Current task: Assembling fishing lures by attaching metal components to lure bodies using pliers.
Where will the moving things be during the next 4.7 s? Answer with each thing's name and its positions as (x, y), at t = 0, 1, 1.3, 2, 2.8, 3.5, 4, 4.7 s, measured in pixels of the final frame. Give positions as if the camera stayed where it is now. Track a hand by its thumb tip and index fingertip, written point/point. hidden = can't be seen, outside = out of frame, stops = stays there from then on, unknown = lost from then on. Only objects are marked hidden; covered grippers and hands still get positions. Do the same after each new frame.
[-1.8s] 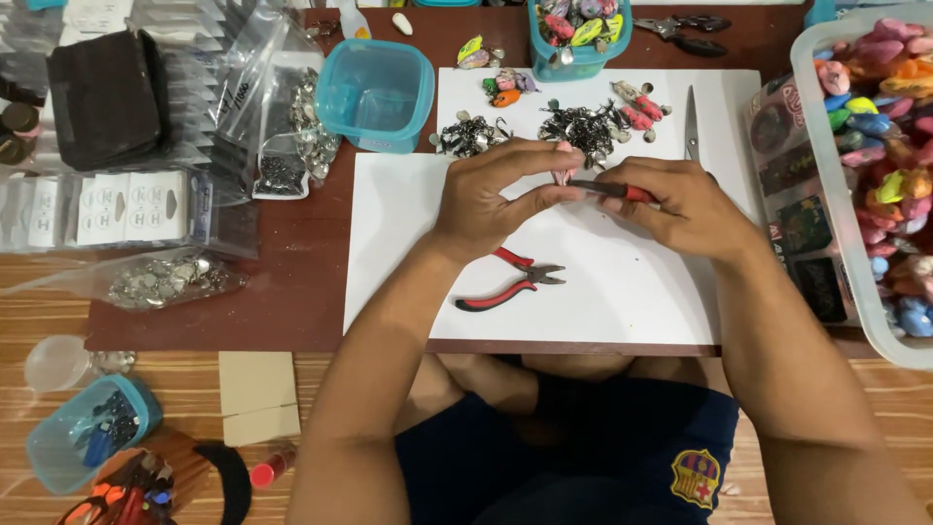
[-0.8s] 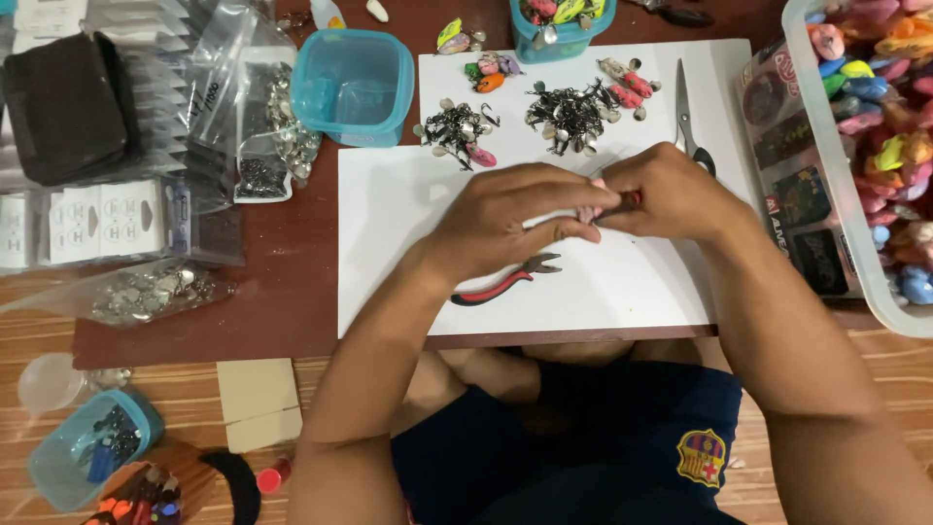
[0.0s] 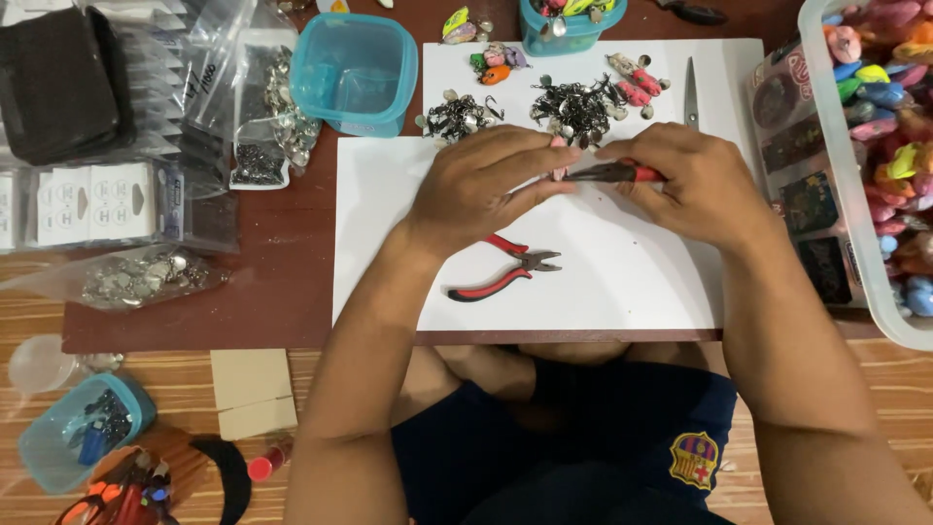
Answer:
red-handled long-nose pliers: (627, 172) (628, 156) (631, 151) (581, 179) (577, 200) stops
pale pink lure: (560, 155) (548, 145) (548, 141) (528, 112) (561, 138) (572, 131) stops
left hand: (567, 187)/(571, 155) (564, 165)/(560, 142) (559, 159)/(555, 146) (543, 128)/(538, 90) (572, 153)/(570, 122) (571, 146)/(586, 108) (569, 149)/(585, 111) (568, 145)/(570, 118)
right hand: (627, 186)/(606, 151) (647, 149)/(652, 145) (649, 115)/(655, 123) (600, 200)/(593, 166) (586, 180)/(594, 139) (585, 150)/(594, 117) (585, 153)/(592, 125) (581, 148)/(582, 124)

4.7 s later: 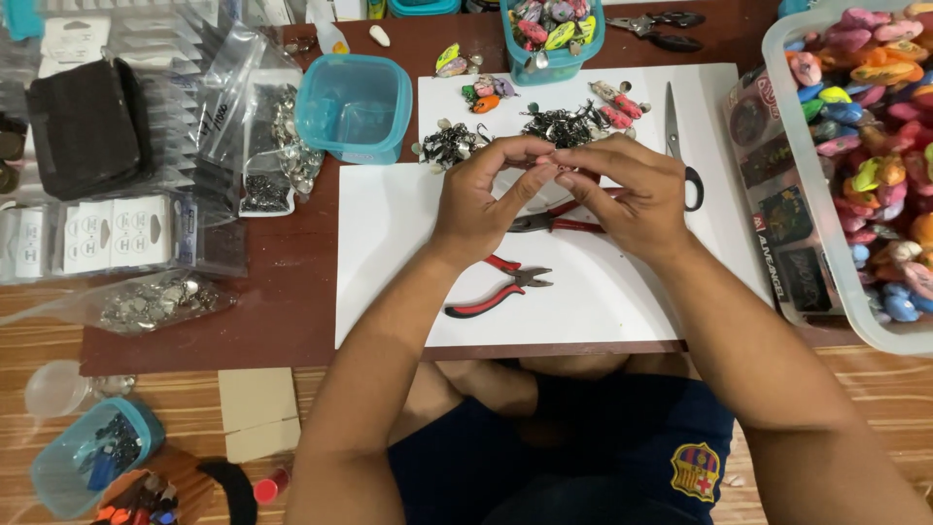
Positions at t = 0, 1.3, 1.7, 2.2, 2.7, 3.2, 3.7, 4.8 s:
pale pink lure: (548, 160) (545, 141) (536, 20) hidden hidden hidden hidden hidden
left hand: (548, 173)/(550, 150) (549, 151)/(541, 141) (543, 35)/(529, 25) (540, 42)/(533, 19) (608, 146)/(600, 115) (619, 169)/(618, 147) (726, 226)/(731, 192) (845, 216)/(885, 153)
right hand: (561, 176)/(560, 155) (606, 139)/(614, 108) (620, 133)/(625, 107) (616, 138)/(622, 110) (625, 126)/(630, 104) (630, 146)/(633, 133) (814, 262)/(832, 247) (879, 236)/outside

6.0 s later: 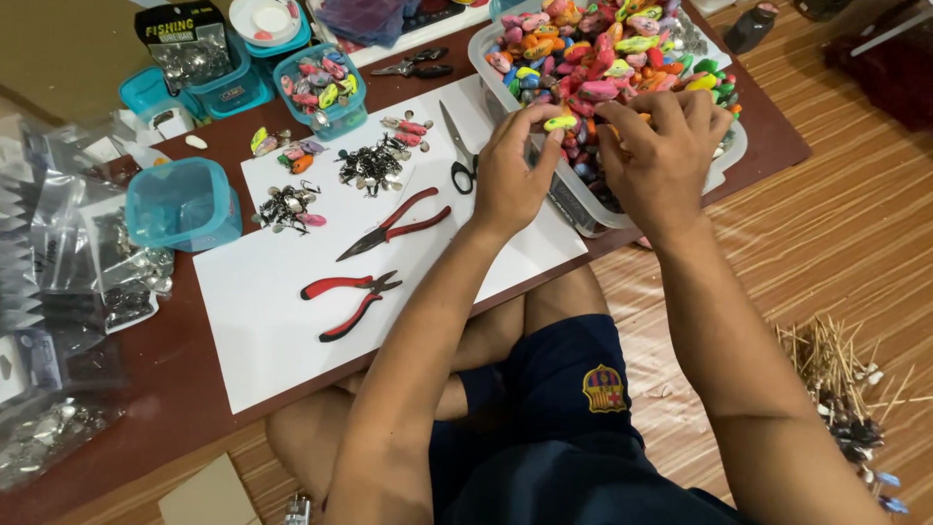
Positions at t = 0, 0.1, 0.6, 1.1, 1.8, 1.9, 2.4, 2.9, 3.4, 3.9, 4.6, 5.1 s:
neon yellow lure body: (560, 122) (564, 127) (577, 145) (574, 147) (552, 134) (557, 134) (562, 137) (556, 133) (555, 128) (564, 116) (553, 142) hidden
left hand: (558, 136)/(558, 112) (564, 141)/(565, 113) (576, 155)/(577, 132) (572, 159)/(572, 138) (549, 147)/(553, 122) (553, 147)/(557, 122) (557, 149)/(563, 127) (554, 144)/(561, 120) (553, 138)/(560, 119) (571, 134)/(567, 104) (581, 145)/(573, 131) (572, 138)/(584, 122)
right hand: (605, 122)/(602, 102) (602, 124)/(601, 102) (601, 108)/(604, 102) (614, 112)/(621, 108) (588, 114)/(597, 111) (595, 113)/(603, 110) (617, 110)/(621, 103) (598, 118)/(603, 110) (586, 125)/(591, 108) (608, 121)/(617, 116) (606, 125)/(603, 114) (607, 121)/(610, 111)

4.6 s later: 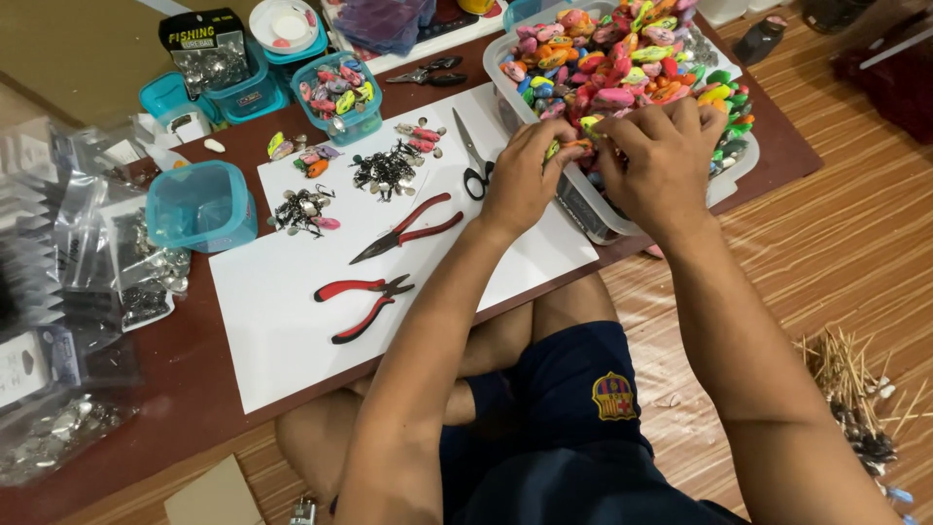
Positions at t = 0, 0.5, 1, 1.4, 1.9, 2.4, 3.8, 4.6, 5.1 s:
neon yellow lure body: (551, 150) hidden hidden hidden (533, 152) (436, 193) (334, 207) (352, 204) (354, 207)
orange lure body: (577, 146) (570, 142) (567, 141) (561, 143) (532, 123) (437, 166) (342, 190) (369, 174) (379, 187)
red-pink lure body: hidden hidden hidden hidden hidden (484, 170) (387, 157) hidden hidden
left hand: (578, 153)/(571, 139) (570, 146)/(582, 130) (571, 154)/(573, 116) (564, 148)/(575, 116) (530, 135)/(537, 102) (423, 158)/(442, 140) (358, 186)/(352, 178) (378, 191)/(367, 170) (386, 191)/(377, 179)
right hand: (603, 134)/(601, 123) (604, 130)/(608, 120) (585, 145)/(598, 118) (595, 137)/(598, 127) (601, 144)/(610, 144) (485, 179)/(492, 158) (396, 175)/(387, 150) (485, 119)/(468, 98) (530, 174)/(527, 159)

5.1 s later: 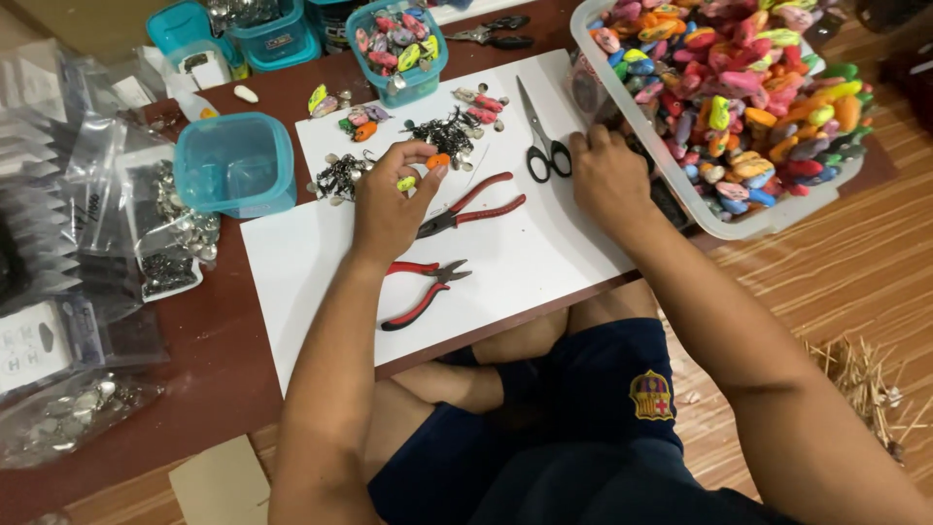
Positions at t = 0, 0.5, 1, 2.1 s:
left hand: (445, 168)/(435, 153) (442, 168)/(431, 154) (439, 172)/(432, 153) (430, 165)/(420, 136)
right hand: (585, 160)/(583, 142) (577, 156)/(577, 151) (656, 63)/(652, 43) (453, 181)/(440, 147)

